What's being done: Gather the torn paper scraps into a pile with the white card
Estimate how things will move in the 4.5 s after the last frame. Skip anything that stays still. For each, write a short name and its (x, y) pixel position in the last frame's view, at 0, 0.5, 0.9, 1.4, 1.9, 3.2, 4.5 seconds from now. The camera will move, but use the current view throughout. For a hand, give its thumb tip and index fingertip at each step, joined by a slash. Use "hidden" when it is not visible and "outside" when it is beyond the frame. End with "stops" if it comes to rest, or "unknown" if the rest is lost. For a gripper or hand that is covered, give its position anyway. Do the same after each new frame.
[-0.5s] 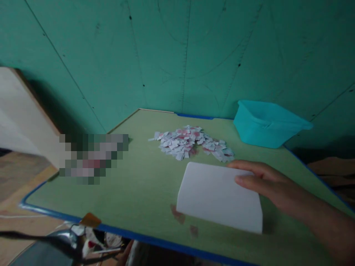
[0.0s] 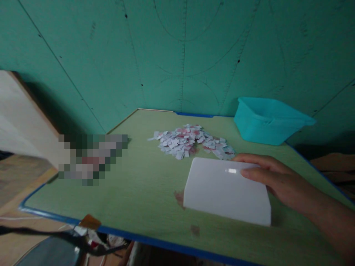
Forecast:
glossy white card: (227, 190) (224, 197) (219, 178) (221, 187) (216, 179) (227, 181) (202, 201)
small bunch of reddish paper scraps: (181, 201) (182, 219) (183, 211) (182, 220) (182, 221) (182, 221) (176, 228)
right hand: (237, 167)/(228, 160) (236, 175)/(228, 168) (232, 162)/(224, 157) (233, 166)/(224, 160) (232, 162)/(223, 156) (240, 164)/(232, 158) (216, 185)/(204, 177)

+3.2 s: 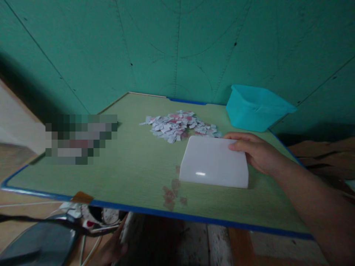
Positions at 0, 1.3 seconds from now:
glossy white card: (215, 161) (191, 178)
small bunch of reddish paper scraps: (172, 194) (167, 201)
left hand: (123, 240)/(125, 243) (125, 245)/(128, 231)
right hand: (228, 145)/(221, 141) (205, 163)/(194, 157)

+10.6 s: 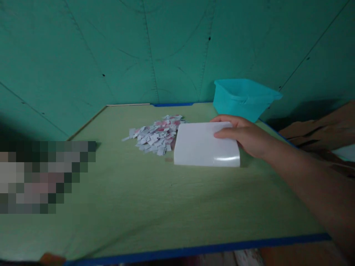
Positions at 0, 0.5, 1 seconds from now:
glossy white card: (207, 145) (203, 147) (215, 133)
single reddish paper scrap: (169, 159) (172, 172) (177, 201)
right hand: (213, 134)/(209, 127) (210, 138)/(207, 133) (224, 125)/(220, 119)

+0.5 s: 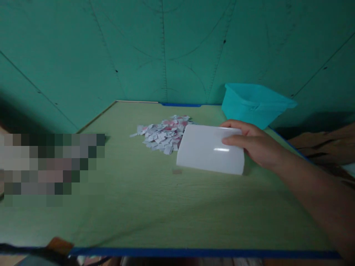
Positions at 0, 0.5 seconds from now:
glossy white card: (211, 149) (224, 136)
single reddish paper scrap: (177, 171) (180, 200)
right hand: (219, 141)/(216, 135) (235, 128)/(230, 122)

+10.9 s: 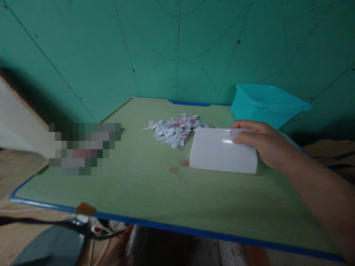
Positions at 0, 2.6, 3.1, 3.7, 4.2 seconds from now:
glossy white card: (224, 151) (217, 148) (220, 150) (223, 154) (215, 148)
small bunch of reddish paper scraps: (181, 165) (179, 168) (181, 168) (181, 169) (185, 171)

